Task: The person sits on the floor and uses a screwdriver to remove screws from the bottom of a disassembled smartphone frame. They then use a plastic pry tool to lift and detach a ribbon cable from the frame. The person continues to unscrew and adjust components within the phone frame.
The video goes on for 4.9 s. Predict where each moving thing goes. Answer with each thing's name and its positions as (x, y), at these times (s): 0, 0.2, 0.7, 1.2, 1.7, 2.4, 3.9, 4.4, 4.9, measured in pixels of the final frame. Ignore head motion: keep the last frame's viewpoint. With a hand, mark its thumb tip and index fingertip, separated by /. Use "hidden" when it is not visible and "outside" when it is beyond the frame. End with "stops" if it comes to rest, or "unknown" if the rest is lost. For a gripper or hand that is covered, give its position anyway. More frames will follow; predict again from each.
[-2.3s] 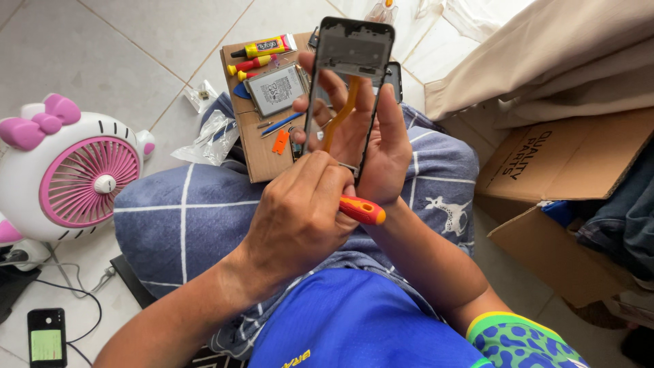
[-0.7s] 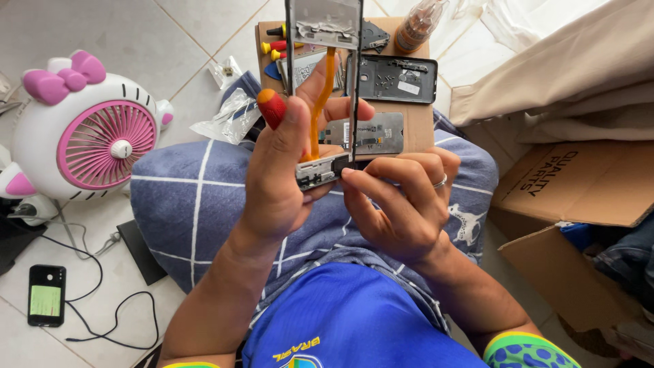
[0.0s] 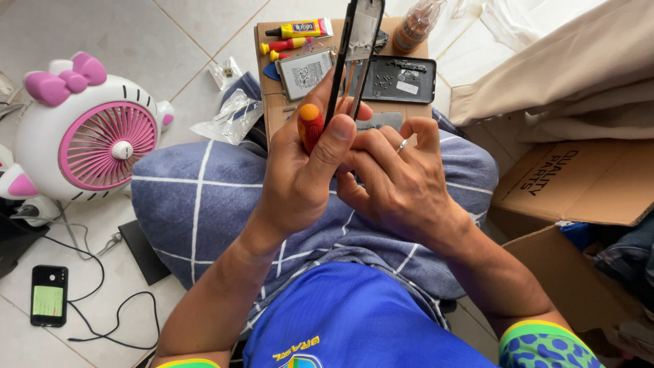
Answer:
smartphone frame with orange ribbon cable: (352, 77) (356, 82) (316, 71) (331, 63) (345, 59) (345, 89) (374, 93) (372, 94) (371, 98)
red and orange screwdriver: (312, 131) (311, 126) (286, 116) (297, 112) (309, 117) (307, 124) (335, 99) (332, 107) (334, 111)
left hand: (341, 123)/(348, 77) (340, 113)/(352, 74) (257, 81)/(354, 55) (325, 97)/(350, 54) (339, 107)/(358, 70) (287, 75)/(376, 94) (340, 50)/(400, 112) (337, 61)/(355, 107) (339, 68)/(364, 114)
right hand: (346, 162)/(350, 161) (347, 160)/(350, 164) (368, 156)/(376, 154) (355, 148)/(358, 149) (355, 150)/(359, 151) (350, 179)/(350, 184) (348, 158)/(344, 164) (358, 163)/(329, 153) (366, 167)/(334, 161)

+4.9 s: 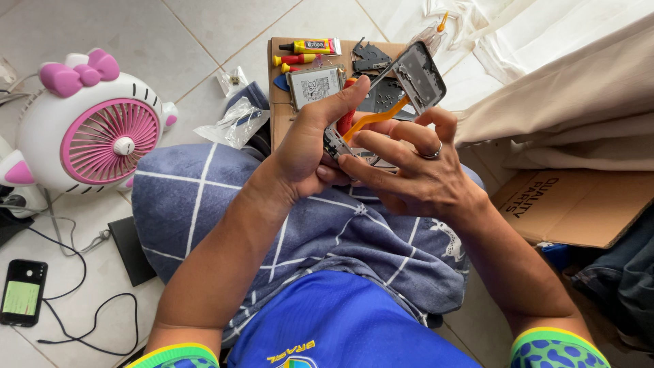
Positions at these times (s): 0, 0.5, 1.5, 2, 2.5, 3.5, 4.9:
smartphone frame with orange ribbon cable: (381, 108) (379, 110) (379, 106) (381, 108) (381, 107) (366, 88) (348, 60)
red and orange screwdriver: (345, 118) (343, 119) (342, 119) (343, 121) (343, 120) (329, 114) (316, 91)
left hand: (354, 78)/(373, 123) (356, 80)/(368, 124) (351, 79)/(391, 130) (349, 78)/(387, 131) (347, 81)/(360, 119) (318, 70)/(388, 98) (312, 70)/(376, 52)
right hand: (369, 174)/(341, 165) (360, 179)/(341, 168) (357, 173)/(342, 171) (364, 165)/(339, 165) (356, 173)/(343, 171) (355, 185)/(352, 167) (351, 156)/(357, 128)

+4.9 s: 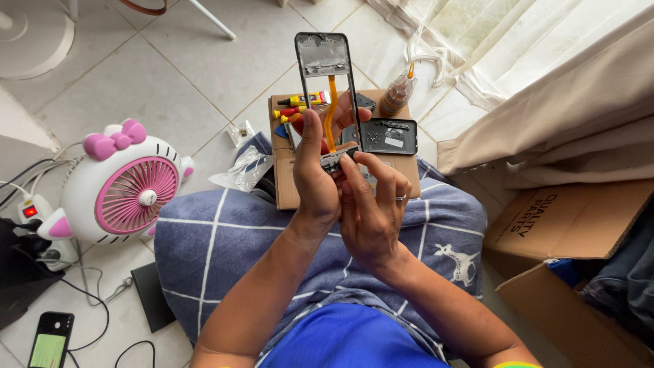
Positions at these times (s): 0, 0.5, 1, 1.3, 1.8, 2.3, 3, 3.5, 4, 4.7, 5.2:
smartphone frame with orange ribbon cable: (330, 104) (314, 112) (314, 130) (323, 145) (321, 158) (331, 159) (334, 168) (337, 171) (331, 172) (338, 179) (395, 139)
red and orange screwdriver: (307, 131) (304, 154) (290, 154) (297, 156) (294, 153) (305, 151) (309, 156) (296, 144) (290, 143) (298, 143) (264, 182)
left hand: (301, 115)/(354, 96) (277, 134)/(343, 102) (284, 160)/(339, 110) (330, 191)/(353, 131) (262, 135)/(325, 103) (278, 125)/(348, 113) (280, 130)/(349, 117) (289, 147)/(350, 122) (281, 148)/(341, 123) (293, 159)/(354, 132) (261, 179)/(284, 177)
right hand: (343, 182)/(345, 158) (367, 172)/(370, 157) (369, 178)/(356, 155) (383, 161)/(332, 153) (373, 171)/(327, 152) (377, 174)/(327, 159) (377, 190)/(315, 177) (380, 184)/(315, 180) (377, 185)/(309, 185) (381, 162)/(305, 170) (445, 137)/(365, 126)

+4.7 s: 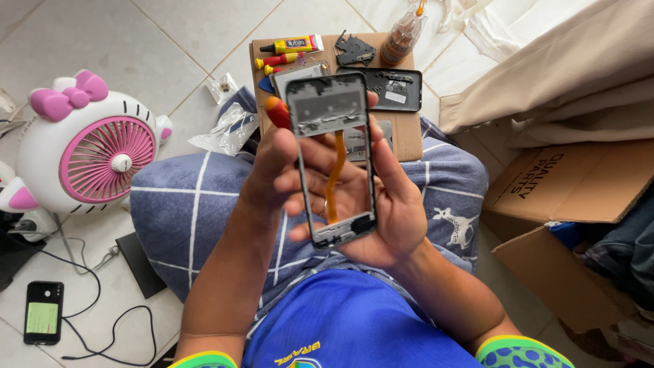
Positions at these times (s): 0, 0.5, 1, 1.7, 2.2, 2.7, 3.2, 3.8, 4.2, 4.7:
smartphone frame with orange ribbon cable: (333, 160) (400, 110) (413, 108) stops
red and orange screwdriver: (283, 119) (244, 169) (286, 194) (297, 212) (300, 228) (303, 224) (310, 225) (309, 219) (310, 215) (309, 206)
left hand: (277, 142)/(351, 100) (240, 166)/(268, 161) (319, 198)/(302, 180) (334, 204)/(310, 187) (334, 205)/(311, 194) (333, 199)/(317, 192) (337, 195)/(323, 192) (336, 195)/(325, 187) stops
right hand: (384, 138)/(294, 150) (461, 106)/(364, 94) (473, 108)/(385, 90) (481, 111)/(391, 88) (482, 112)/(388, 88) (480, 109)/(386, 87) (474, 108)/(381, 91) stops

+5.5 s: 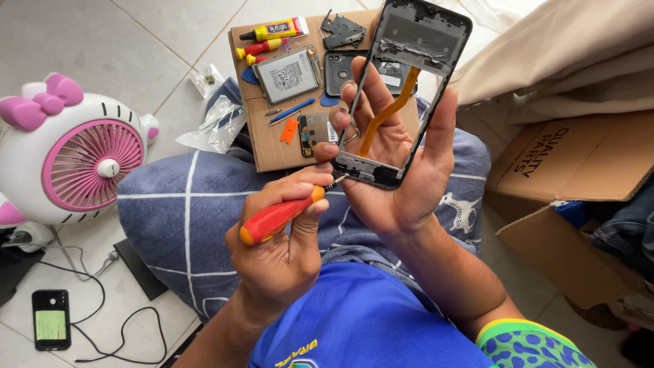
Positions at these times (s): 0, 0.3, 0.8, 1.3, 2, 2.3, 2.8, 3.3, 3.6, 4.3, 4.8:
smartphone frame with orange ribbon cable: (399, 95) (397, 95) (397, 95) (390, 96) (358, 112) (362, 108) (403, 91) (419, 93) stops
red and orange screwdriver: (292, 209) (296, 210) (305, 211) (309, 231) (332, 217) (323, 214) (261, 218) (297, 237) (297, 236) (292, 212) (299, 214)
left hand: (321, 199)/(306, 184) (325, 199)/(310, 187) (335, 203)/(318, 189) (328, 205)/(323, 178) (317, 189)/(306, 188) (314, 183)/(307, 179) (307, 211)/(291, 193) (339, 215)/(310, 204) (340, 217)/(311, 204) (337, 206)/(303, 190) (342, 210)/(303, 194)

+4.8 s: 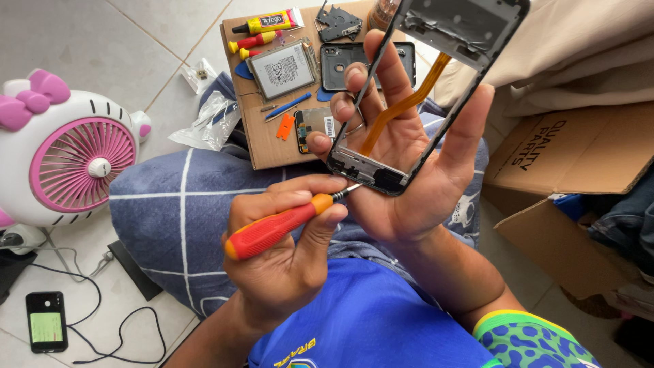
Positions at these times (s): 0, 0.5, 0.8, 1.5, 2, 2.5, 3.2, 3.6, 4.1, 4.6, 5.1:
smartphone frame with orange ribbon cable: (419, 90) (415, 91) (417, 90) (414, 89) (405, 89) (402, 89) (394, 86) (397, 87) stops
red and orange screwdriver: (294, 218) (281, 219) (281, 218) (290, 208) (304, 206) (313, 206) (283, 215) (286, 220) (286, 218) (298, 212) (296, 211)
left hand: (339, 212)/(298, 197) (326, 211)/(283, 196) (325, 212)/(282, 202) (335, 205)/(298, 193) (346, 202)/(312, 190) (357, 202)/(321, 190) (336, 211)/(296, 202) (332, 211)/(288, 200) (330, 211)/(290, 203) (343, 205)/(304, 194) (342, 205)/(304, 191)
right hand: (494, 98)/(378, 62) (493, 98)/(373, 63) (496, 99)/(374, 63) (488, 99)/(372, 67) (476, 97)/(366, 71) (472, 95)/(364, 69) (464, 90)/(358, 65) (469, 93)/(358, 66) stops

